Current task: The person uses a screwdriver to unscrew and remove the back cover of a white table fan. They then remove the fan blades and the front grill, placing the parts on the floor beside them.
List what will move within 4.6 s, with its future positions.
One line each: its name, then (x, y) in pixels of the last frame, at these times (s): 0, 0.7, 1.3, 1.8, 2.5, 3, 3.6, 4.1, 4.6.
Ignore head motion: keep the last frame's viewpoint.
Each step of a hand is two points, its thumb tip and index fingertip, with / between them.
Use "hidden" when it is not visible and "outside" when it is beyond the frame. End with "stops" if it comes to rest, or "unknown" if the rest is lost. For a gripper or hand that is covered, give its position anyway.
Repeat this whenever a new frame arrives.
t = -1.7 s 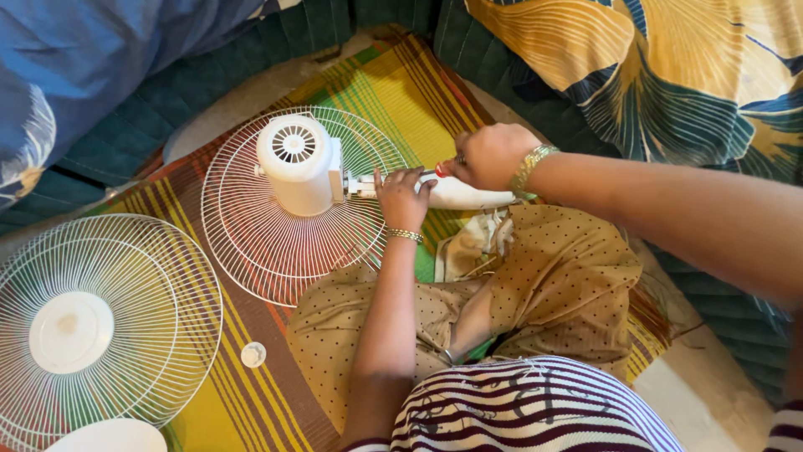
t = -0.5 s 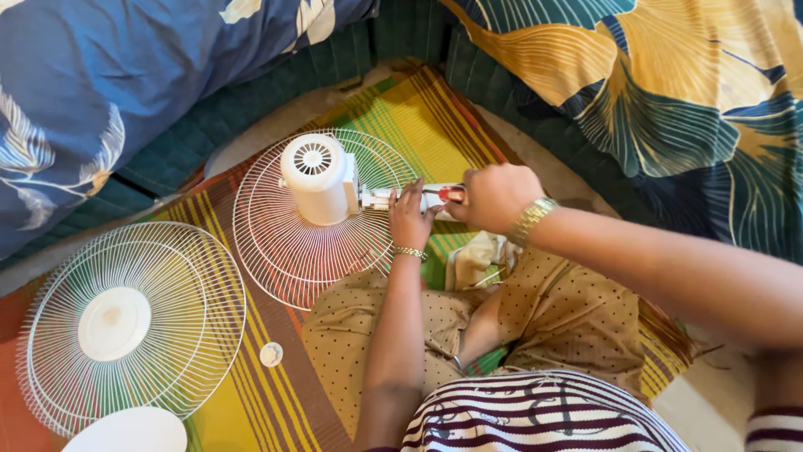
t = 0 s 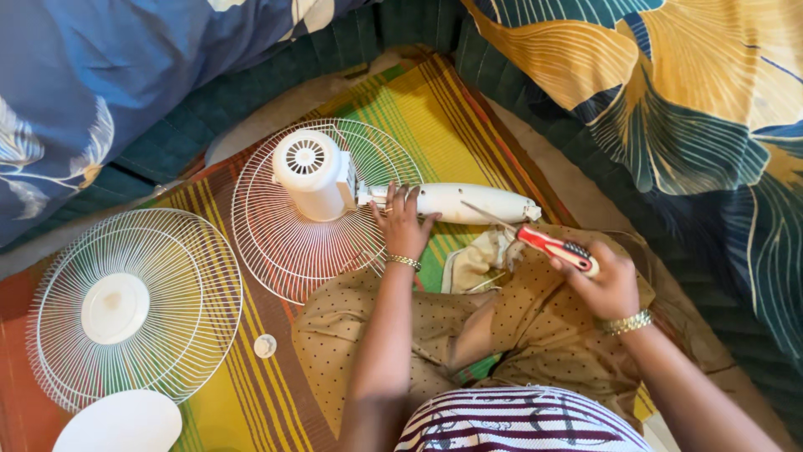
red-handled screwdriver: (532, 237) (528, 241) (475, 227) (443, 213) (438, 210) (426, 208) (433, 214) (442, 195) (441, 205)
left hand: (440, 219)/(416, 185) (406, 203)/(413, 188) (414, 210)/(417, 202) (419, 208)/(421, 203) (425, 213)/(426, 202) (425, 206)/(427, 202) (424, 210)/(424, 203) (420, 205)/(420, 202) (410, 214)/(414, 203)
right hand: (558, 263)/(572, 244) (553, 272)/(567, 250) (494, 253)/(503, 226) (448, 226)/(465, 212) (457, 234)/(450, 210) (443, 224)/(437, 214) (434, 229)/(461, 218) (457, 213)/(467, 191) (456, 228)/(463, 206)

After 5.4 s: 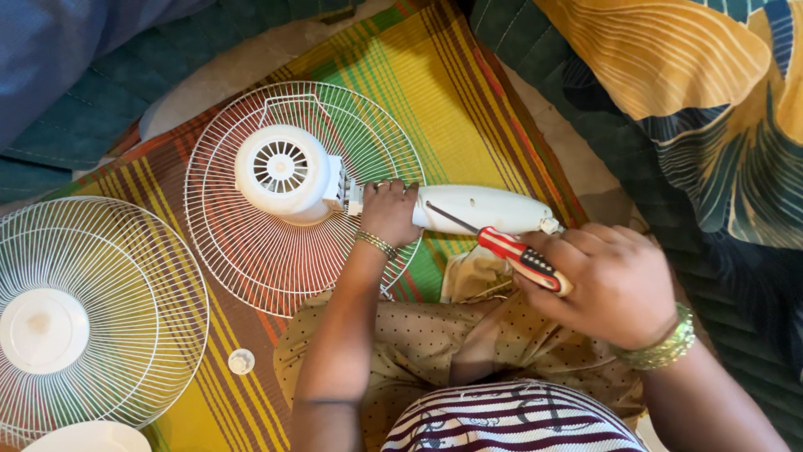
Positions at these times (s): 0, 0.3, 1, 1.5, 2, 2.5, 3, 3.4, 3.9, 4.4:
red-handled screwdriver: (496, 240) (477, 238) (446, 243) (442, 254) (451, 234) (457, 208) (454, 173) (468, 184) (456, 194) (456, 184)
left hand: (418, 228)/(414, 184) (418, 223)/(416, 183) (418, 227)/(413, 185) (419, 226)/(413, 187) (420, 223)/(415, 187) (425, 211)/(417, 173) (449, 174)/(451, 161) (461, 182)/(454, 169) (446, 184)/(443, 173) (444, 191)/(443, 180)
right hand: (525, 276)/(536, 244) (497, 273)/(506, 242) (453, 276)/(467, 248) (450, 290)/(460, 260) (462, 266)/(473, 239) (459, 212)/(496, 212) (459, 171)/(495, 143) (489, 204)/(491, 182) (502, 248)/(458, 211) (475, 197)/(508, 174)

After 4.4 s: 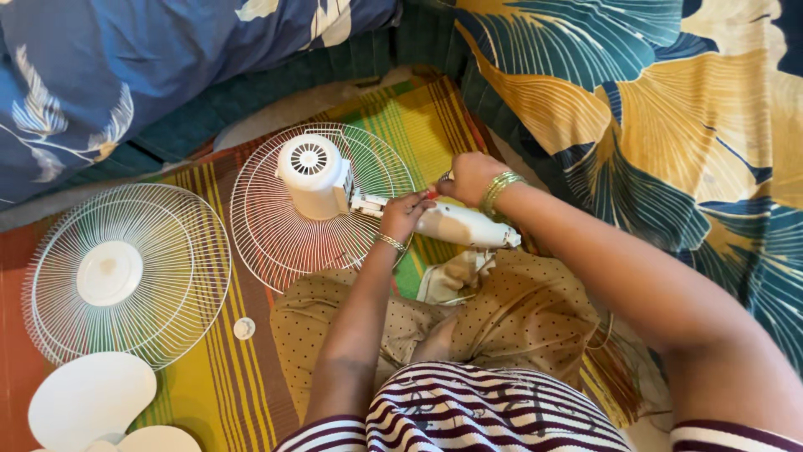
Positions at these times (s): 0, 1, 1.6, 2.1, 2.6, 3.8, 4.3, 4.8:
white table fan body with rear grill: (356, 200) (356, 200) (366, 207) (374, 208) (379, 211) (367, 206) (353, 205) (353, 207)
red-handled screwdriver: (430, 193) (437, 190) (440, 195) (434, 192) (434, 203) (424, 182) (462, 176) (457, 168)
left hand: (426, 206)/(426, 199) (432, 208)/(432, 192) (420, 229)/(416, 208) (430, 237)/(423, 212) (430, 236)/(424, 213) (419, 233)/(412, 200) (404, 230)/(406, 200) (403, 225)/(402, 196)
right hand: (434, 190)/(463, 182) (443, 183)/(467, 199) (484, 212)/(469, 190) (471, 198)/(439, 218) (439, 220)/(459, 227) (443, 194)/(481, 190) (477, 189)/(478, 195) (466, 193)/(470, 179)

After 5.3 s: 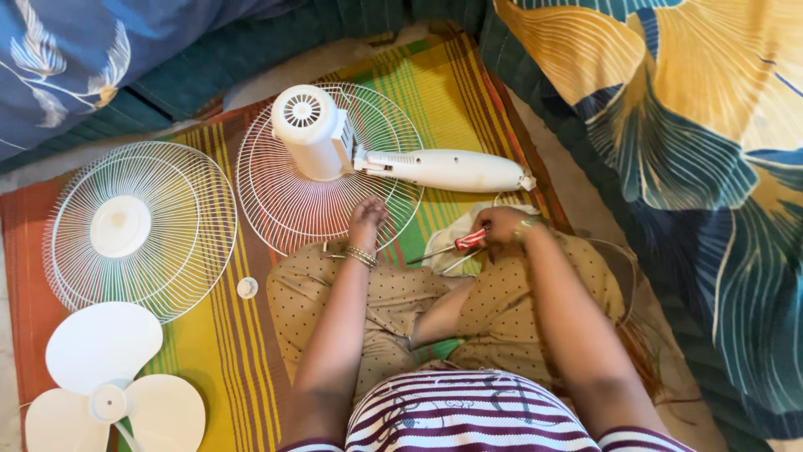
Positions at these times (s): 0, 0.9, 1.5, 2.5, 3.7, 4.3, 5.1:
white table fan body with rear grill: (360, 159) (354, 155) (274, 161) (271, 176) (309, 156) (286, 172) (243, 214)
red-handled screwdriver: (464, 244) (446, 239) stops
left hand: (377, 207)/(376, 195) (361, 154)/(373, 158) (300, 184)/(318, 163) (313, 179)/(338, 150) (308, 158)/(335, 139) (278, 174)/(313, 151) (325, 331)/(353, 255)
right hand: (482, 239)/(477, 230) (489, 138)/(487, 138) (436, 170)/(468, 83) (393, 256)/(419, 152) (430, 215)/(443, 178) (366, 254)/(372, 219) (335, 283)/(348, 231)

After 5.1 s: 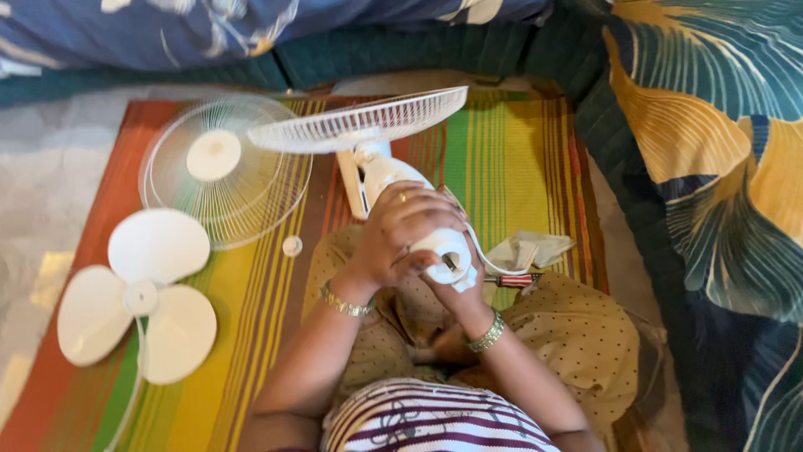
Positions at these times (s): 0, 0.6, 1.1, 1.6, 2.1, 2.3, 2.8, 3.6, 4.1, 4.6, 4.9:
white table fan body with rear grill: (379, 169) (389, 172) (362, 177) (353, 176) (348, 167) (339, 175) (331, 174) (333, 171) (340, 176) (343, 165) (345, 164)
off-white cleaning cloth: (527, 251) (527, 251) (527, 251) (504, 274) (632, 240) (695, 278) (725, 406) (460, 225) (337, 219) (379, 248) (368, 260)
left hand: (438, 260)/(462, 226) (414, 251)/(446, 231) (331, 259)/(386, 241) (375, 289)/(381, 236) (368, 260)/(371, 202) (391, 289)/(356, 229) (367, 304)/(361, 253) (301, 295)/(313, 241) (309, 286)/(299, 212) (291, 283)/(319, 237) (293, 277)/(322, 236)
right hand: (414, 258)/(445, 219) (421, 266)/(441, 223) (544, 237)/(569, 229) (518, 273)/(533, 270) (696, 244)/(712, 244) (770, 240)/(785, 239) (659, 274)/(675, 272) (504, 250)/(513, 236) (349, 255)/(338, 237) (388, 219)/(379, 215) (360, 278)/(361, 256)

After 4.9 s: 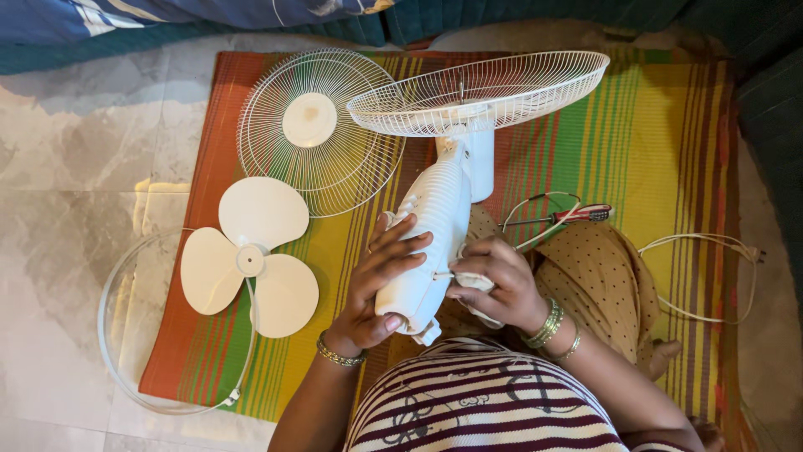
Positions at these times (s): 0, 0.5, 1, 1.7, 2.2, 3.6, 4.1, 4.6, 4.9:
white table fan body with rear grill: (449, 166) (453, 163) (454, 161) (437, 169) (434, 159) stops
off-white cleaning cloth: (474, 286) (486, 249) (579, 287) (558, 293) (547, 303) (497, 279) (510, 256) (471, 307) (470, 305)
left hand: (397, 316)/(425, 259) (399, 315)/(427, 258) (353, 309)/(376, 263) (288, 273)/(324, 228) (513, 271)/(509, 234) (426, 263)/(439, 250) (402, 260)/(427, 243) (398, 260)/(418, 236) (423, 302)/(442, 291)
right hand: (458, 293)/(460, 270) (459, 271)/(463, 256) (612, 225)/(599, 214) (518, 249)/(512, 245) (531, 255)/(531, 249) (489, 258)/(476, 234) (464, 290)/(478, 281) (422, 268)/(425, 248) (422, 261)/(422, 246)

